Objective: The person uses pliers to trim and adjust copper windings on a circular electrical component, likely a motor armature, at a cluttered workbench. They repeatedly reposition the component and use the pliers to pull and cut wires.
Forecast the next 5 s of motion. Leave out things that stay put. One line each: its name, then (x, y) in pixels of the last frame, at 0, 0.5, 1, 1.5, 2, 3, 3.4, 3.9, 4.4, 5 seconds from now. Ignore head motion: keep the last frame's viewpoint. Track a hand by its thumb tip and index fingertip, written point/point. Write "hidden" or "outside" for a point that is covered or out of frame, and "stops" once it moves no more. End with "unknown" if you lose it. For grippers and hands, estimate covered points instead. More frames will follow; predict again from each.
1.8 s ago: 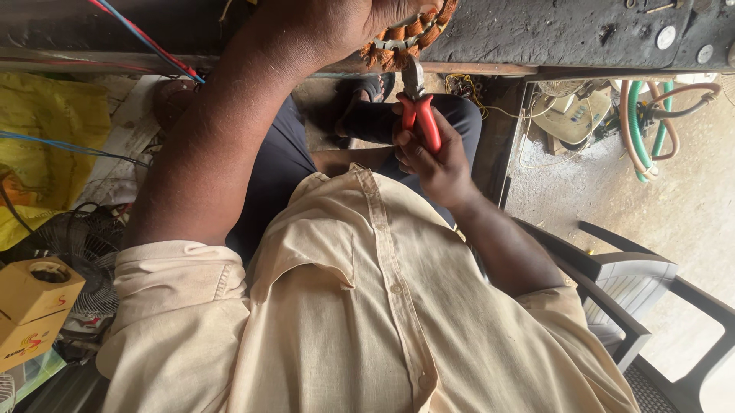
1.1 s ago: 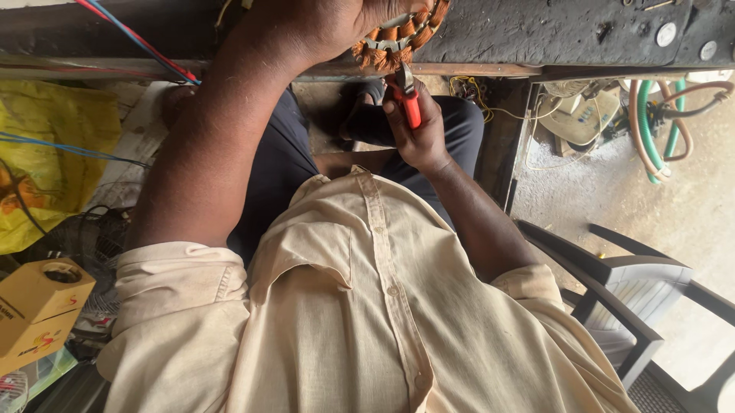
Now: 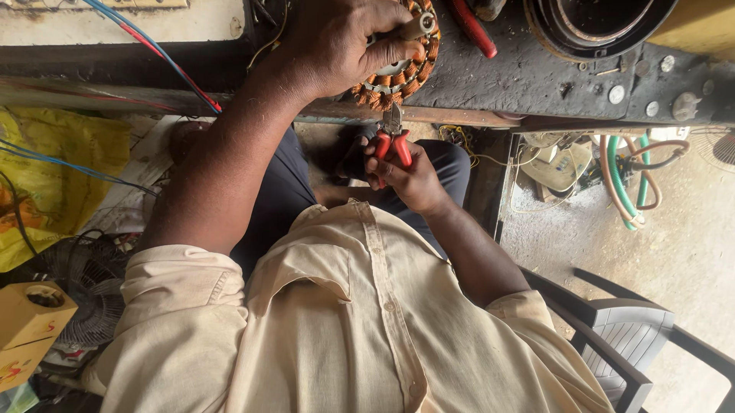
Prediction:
red-handled cutting pliers: (393, 135) (394, 134) (402, 140) (409, 139) (412, 139) (410, 139) (404, 135) (491, 137) (514, 41) (512, 32)
copper-wound motor stator with shaft: (388, 55) (390, 59) (389, 59) (388, 58) (385, 60) (393, 61) (394, 57) (394, 46) (395, 47) (400, 42)
left hand: (416, 49)/(404, 33) (409, 45)/(403, 29) (412, 50)/(405, 30) (414, 56)/(405, 34) (415, 63)/(407, 34) (417, 61)/(412, 38) (413, 52)/(405, 30) (410, 31)/(400, 13) (410, 42)/(403, 21) (412, 33)/(407, 13)
right hand: (372, 164)/(369, 155) (372, 155)/(372, 134) (396, 173)/(391, 143) (407, 168)/(402, 138) (413, 163)/(404, 140) (394, 169)/(394, 136) (388, 163)/(388, 145) (468, 138)/(471, 120) (480, 58)/(483, 40) (459, 72)/(487, 29)

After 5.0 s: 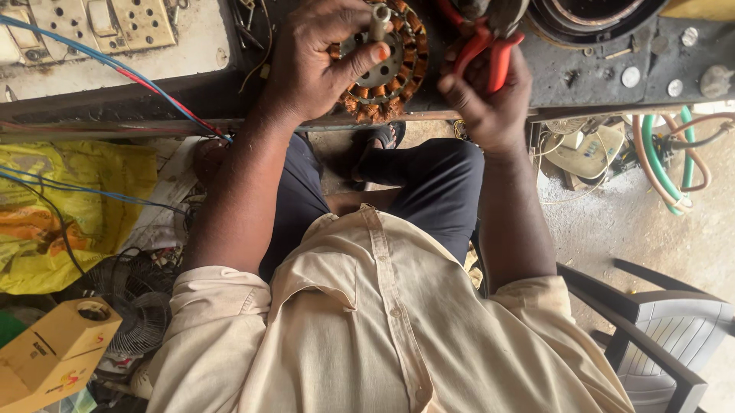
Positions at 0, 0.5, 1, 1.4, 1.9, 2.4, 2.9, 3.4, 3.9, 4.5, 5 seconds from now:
red-handled cutting pliers: (494, 41) (418, 98) (408, 103) (405, 100) (398, 103) (391, 99) (387, 99) (389, 99) (385, 98) (398, 100) (435, 187)
copper-wound motor stator with shaft: (378, 63) (374, 64) (371, 66) (367, 66) (366, 67) (362, 63) (364, 61) (364, 58) (361, 57) (364, 54) (370, 63)
left hand: (389, 54)/(383, 33) (387, 54)/(381, 29) (386, 54)/(382, 29) (385, 54)/(378, 31) (384, 58)/(378, 32) (381, 54)/(375, 29) (384, 56)/(378, 30) (384, 52)/(376, 26) stops
right hand: (442, 85)/(469, 39) (393, 112)/(419, 62) (387, 109)/(412, 68) (377, 131)/(415, 71) (372, 123)/(407, 74) (365, 135)/(408, 68) (364, 124)/(407, 70) (356, 124)/(411, 66) (356, 129)/(408, 70) (370, 125)/(418, 76) (420, 213)/(420, 179)

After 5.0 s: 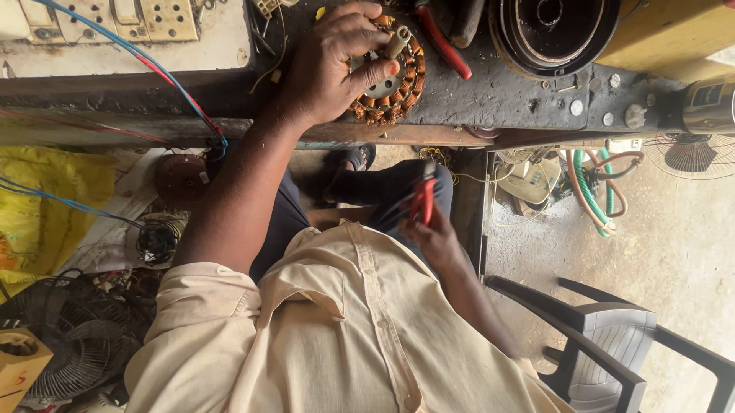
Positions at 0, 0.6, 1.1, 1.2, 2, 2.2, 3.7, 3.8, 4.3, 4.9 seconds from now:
red-handled cutting pliers: (424, 197) (413, 189) (411, 189) (412, 186) (413, 158) (413, 159) (408, 155) (405, 157) (398, 157) (399, 153)
left hand: (396, 66)/(389, 41) (392, 61)/(371, 19) (389, 73)/(378, 26) (395, 83)/(383, 32) (400, 83)/(393, 35) (399, 83)/(392, 36) (396, 83)/(391, 42) (394, 85)/(389, 43) (393, 82)/(386, 59) (401, 72)/(375, 46)
right hand: (410, 222)/(409, 191) (410, 207)/(403, 189) (413, 213)/(409, 195) (415, 211)/(409, 193) (424, 184)/(408, 169) (424, 184)/(411, 173) (406, 183)/(395, 170) (398, 185)/(392, 168) (386, 179)/(381, 163) (408, 176)/(389, 171)

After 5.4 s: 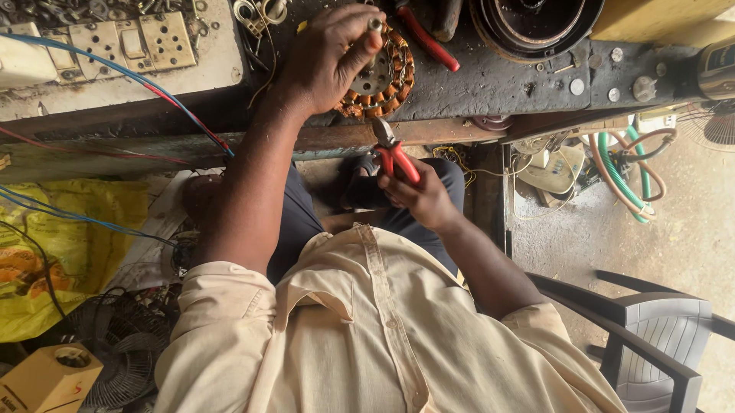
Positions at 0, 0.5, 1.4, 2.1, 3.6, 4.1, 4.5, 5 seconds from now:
red-handled cutting pliers: (389, 150) (388, 150) (394, 152) (408, 152) (390, 155) stops
left hand: (372, 44)/(375, 23) (362, 28)/(374, 38) (374, 41)/(363, 61) (398, 65)/(377, 46) (402, 60)/(379, 51) (401, 59)/(371, 56) (392, 61)/(370, 55) (398, 57)/(377, 57)
right hand: (383, 179)/(379, 168) (374, 163)/(375, 142) (394, 174)/(387, 159) (420, 166)/(408, 175) (381, 185)/(378, 170) (381, 184)/(378, 170) (386, 174)/(376, 172) (380, 176)/(377, 163)

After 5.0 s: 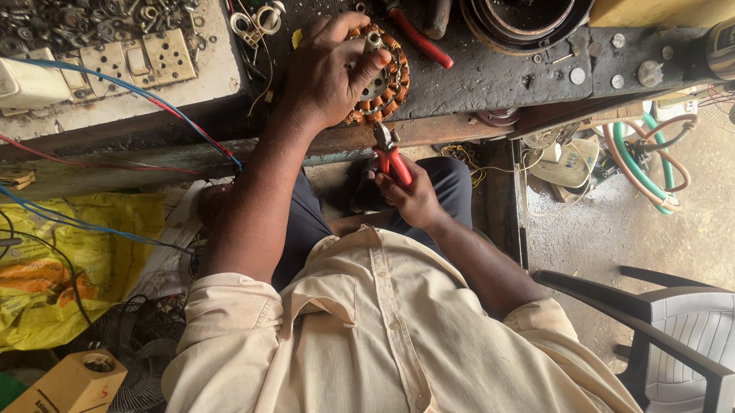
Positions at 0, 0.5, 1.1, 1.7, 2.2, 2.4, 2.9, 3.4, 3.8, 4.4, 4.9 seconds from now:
red-handled cutting pliers: (388, 153) (392, 152) (387, 139) (385, 133) (406, 206) (412, 209) (398, 208) (398, 192) (401, 194) (412, 191) (408, 180)
copper-wound motor stator with shaft: (366, 75) (362, 76) (359, 65) (355, 55) (349, 66) (351, 65) (349, 82) (371, 89) (367, 83) (368, 91) (369, 93)
left hand: (383, 61)/(366, 62) (377, 56)/(370, 52) (364, 32)/(359, 52) (351, 19)/(355, 25) (333, 35)/(345, 36) (339, 35)/(341, 43) (344, 52)/(339, 59) (373, 84)/(372, 55) (362, 89)/(367, 60) (374, 83)/(368, 56) (374, 88)/(369, 60)
right hand: (378, 178)/(375, 165) (383, 174)/(378, 156) (386, 155)/(376, 151) (379, 159)/(371, 140) (401, 224)/(394, 216) (405, 242)/(400, 224) (401, 231)/(398, 208) (400, 211)/(396, 188) (403, 212)/(396, 184) (416, 220)/(412, 197) (406, 205)/(406, 187)

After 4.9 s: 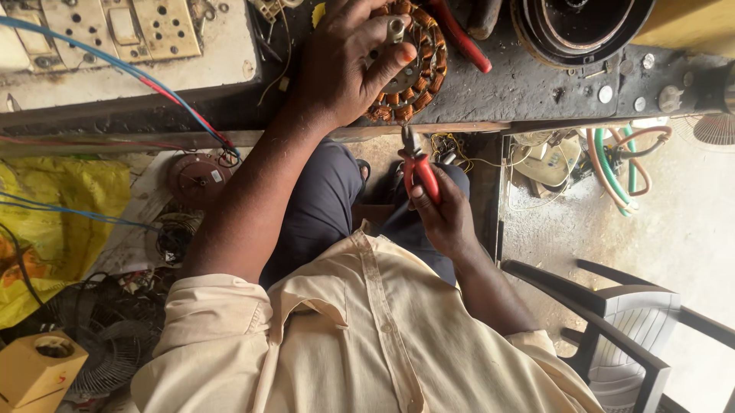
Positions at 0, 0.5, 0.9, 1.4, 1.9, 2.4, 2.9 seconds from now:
red-handled cutting pliers: (415, 162) (420, 155) (419, 157) (400, 163) (394, 167) (393, 166) (398, 151)
copper-wound motor stator with shaft: (397, 62) (400, 67) (401, 69) (397, 73) (403, 82) (403, 84) (411, 70)
left hand: (410, 57)/(400, 22) (406, 58)/(402, 25) (412, 69)/(407, 24) (410, 63)/(398, 49) (412, 65)/(394, 67) (415, 65)/(385, 80) (419, 53)/(396, 66)
right hand: (411, 189)/(411, 169) (420, 183)/(421, 156) (421, 184)/(410, 163) (391, 204)/(377, 186) (369, 190)/(369, 176) (369, 181)/(371, 168) (380, 167)/(383, 142)

